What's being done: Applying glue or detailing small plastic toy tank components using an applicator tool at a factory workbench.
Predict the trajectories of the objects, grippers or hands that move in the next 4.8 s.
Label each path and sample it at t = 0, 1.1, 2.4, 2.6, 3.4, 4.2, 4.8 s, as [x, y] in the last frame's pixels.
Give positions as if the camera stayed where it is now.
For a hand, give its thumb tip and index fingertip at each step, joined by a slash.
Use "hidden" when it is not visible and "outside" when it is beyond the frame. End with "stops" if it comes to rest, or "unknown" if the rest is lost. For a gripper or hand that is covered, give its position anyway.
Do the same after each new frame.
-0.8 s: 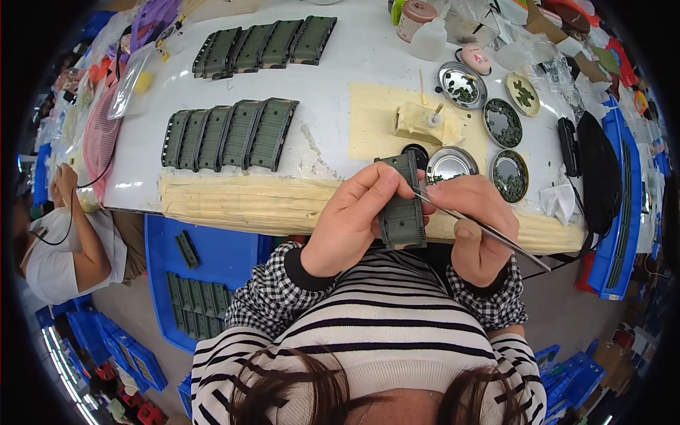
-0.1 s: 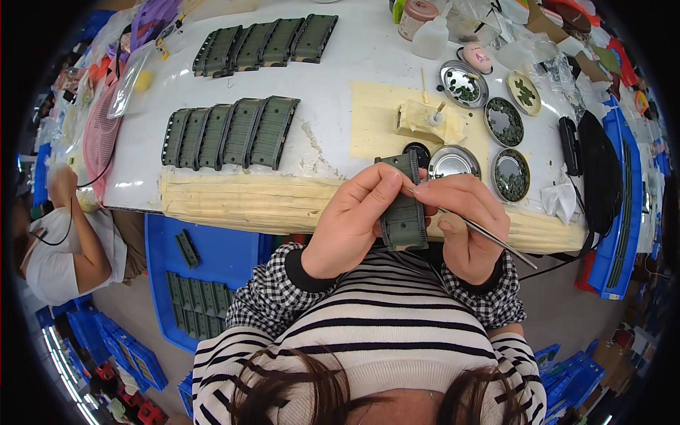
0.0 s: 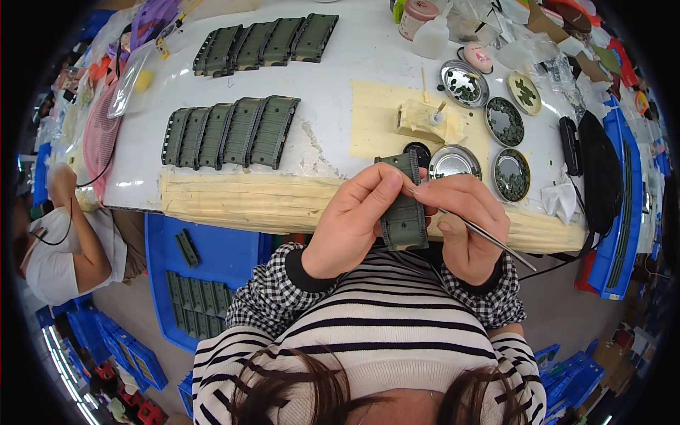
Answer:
green camouflage toy tank panel: [403, 204] [363, 167] [370, 158] [371, 156] [374, 158] [365, 133] [397, 194]
metal tweezers: [475, 227] [471, 174] [465, 229] [462, 233] [449, 246] [499, 239] [462, 228]
left hand: [389, 173]/[410, 192] [349, 166]/[344, 120] unknown
right hand: [423, 221]/[422, 191] [438, 160]/[435, 153] [423, 213]/[413, 193] [417, 216]/[408, 197] [408, 235]/[405, 204] [495, 242]/[479, 185] [377, 230]/[453, 211]

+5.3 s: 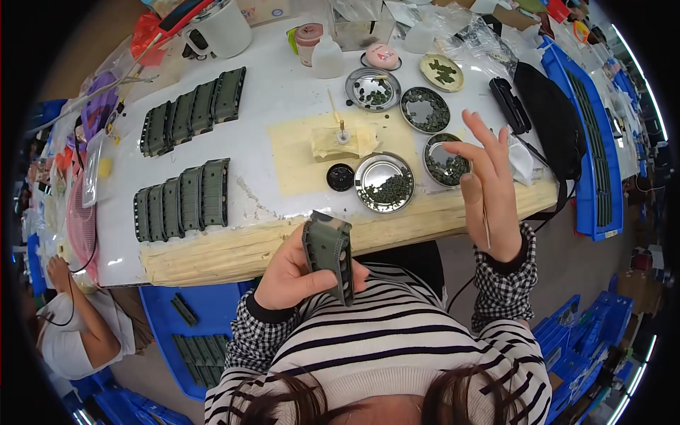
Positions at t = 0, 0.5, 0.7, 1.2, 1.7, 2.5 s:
green camouflage toy tank panel: [329, 254] [327, 223] [327, 222] [324, 229] [314, 222] [321, 224]
metal tweezers: [484, 210] [451, 160] [458, 161] [439, 233] [367, 269] [387, 234]
left hand: [332, 280]/[343, 231] [340, 240]/[330, 199] [338, 239]/[325, 196] [332, 236]/[319, 195] [324, 224]/[325, 218] [327, 239]/[281, 182]
right hand: [460, 166]/[457, 152] [450, 164]/[446, 156] [454, 162]/[454, 153] [395, 209]/[392, 203] [352, 231]/[326, 215] [348, 199]/[344, 187]

